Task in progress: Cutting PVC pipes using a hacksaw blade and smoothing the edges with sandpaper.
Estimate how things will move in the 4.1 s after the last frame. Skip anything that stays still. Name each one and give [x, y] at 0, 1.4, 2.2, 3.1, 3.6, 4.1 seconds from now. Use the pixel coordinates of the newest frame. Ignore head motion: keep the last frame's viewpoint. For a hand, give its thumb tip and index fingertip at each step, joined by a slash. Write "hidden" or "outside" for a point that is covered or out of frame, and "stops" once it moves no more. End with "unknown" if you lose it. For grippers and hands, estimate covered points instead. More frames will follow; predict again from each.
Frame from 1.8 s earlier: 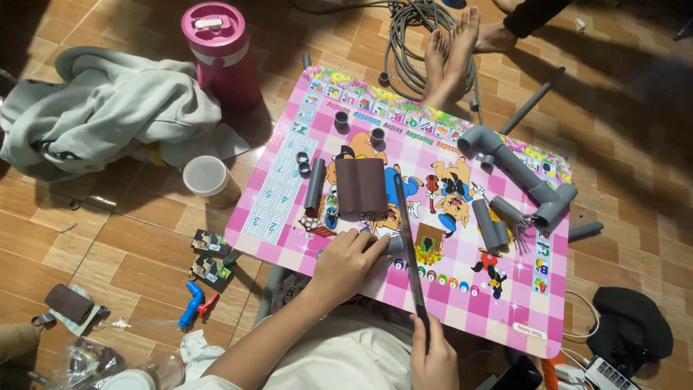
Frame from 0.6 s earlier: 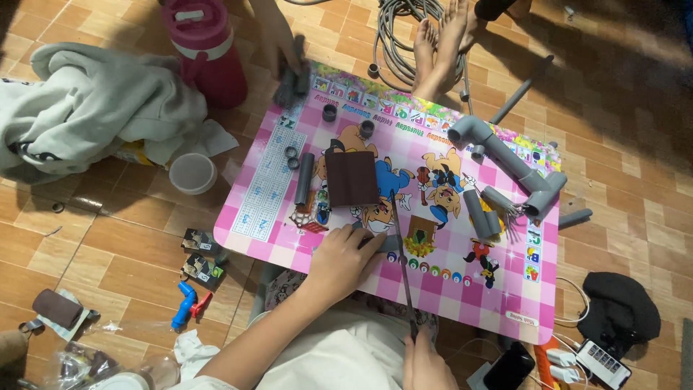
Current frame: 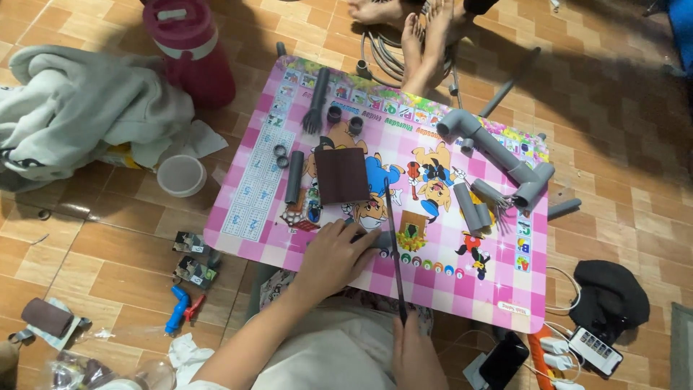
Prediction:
black hacksaw blade: [395, 252] [392, 229] [394, 282] [396, 268] [392, 219] [398, 237]
right hand: [399, 324]/[400, 324] [392, 298]/[394, 302] [397, 334]/[405, 325] [400, 339]/[401, 332] [393, 290]/[394, 292] [404, 294]/[402, 286]

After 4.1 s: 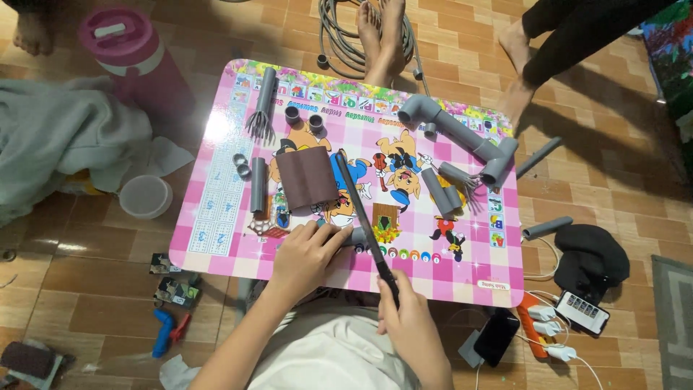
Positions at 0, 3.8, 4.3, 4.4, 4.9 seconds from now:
black hacksaw blade: [367, 230] hidden hidden hidden [385, 231]
short gray PVC pipe: [340, 237] [342, 219] [341, 222] [339, 223] [336, 220]
left hand: [339, 246]/[347, 224] [332, 216]/[341, 208] [337, 227]/[346, 211] [337, 233]/[341, 213] [336, 227]/[341, 208]

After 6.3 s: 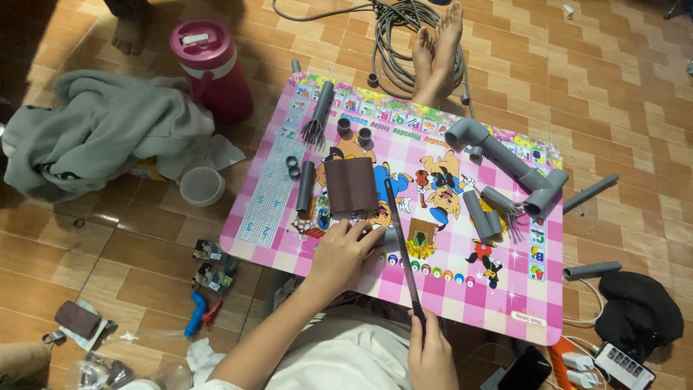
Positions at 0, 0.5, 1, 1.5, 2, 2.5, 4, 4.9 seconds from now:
black hacksaw blade: [404, 251] [409, 264] [409, 247] [411, 272] [412, 254] [412, 273] [392, 264] [420, 247]
short gray PVC pipe: [372, 236] [379, 247] [382, 249] [384, 248] [385, 254] [383, 248] [380, 249] [402, 266]
left hand: [379, 246]/[381, 227] [384, 255]/[389, 234] [391, 256]/[394, 238] [386, 258]/[396, 236] [392, 261]/[395, 244] [391, 257]/[393, 238] [382, 247]/[390, 229] [406, 271]/[411, 253]
right hand: [416, 326]/[413, 314] [415, 339]/[412, 334] [408, 322]/[414, 317] [410, 349]/[413, 343] [405, 325]/[404, 317] [413, 348]/[414, 340] [392, 339]/[395, 346] [410, 321]/[410, 303]

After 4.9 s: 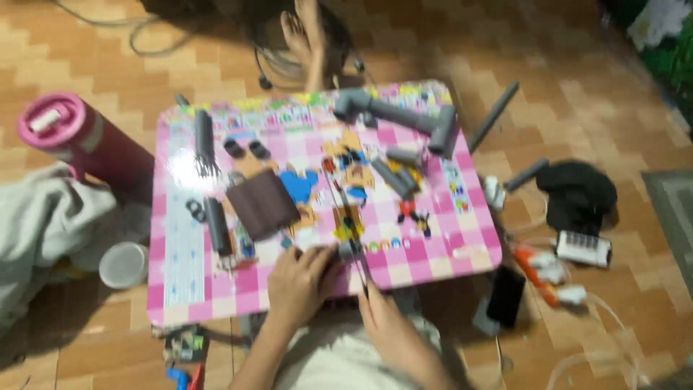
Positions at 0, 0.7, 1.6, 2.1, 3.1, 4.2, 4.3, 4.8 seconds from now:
black hacksaw blade: [349, 230] [343, 243] [356, 240] [352, 242] [364, 260] [338, 219] [348, 234] [340, 223]
right hand: [362, 302]/[360, 286] [358, 300]/[353, 297] [377, 308]/[375, 300] [377, 314]/[376, 302] [394, 331]/[400, 327] [362, 286]/[368, 287] [371, 301]/[377, 297] [363, 285]/[370, 288]

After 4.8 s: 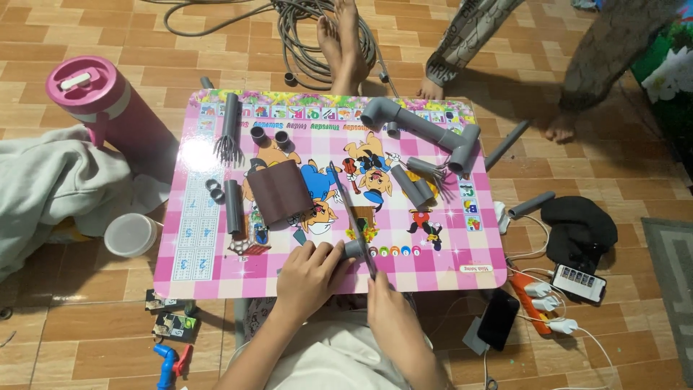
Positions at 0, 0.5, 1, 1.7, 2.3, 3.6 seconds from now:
black hacksaw blade: [353, 222] [365, 257] [353, 230] [361, 245] [353, 220] [356, 244]
right hand: [369, 286]/[375, 291] [382, 326]/[389, 321] [366, 293]/[374, 290] [381, 314]/[387, 310] [366, 285]/[374, 290] [376, 312]/[384, 305]

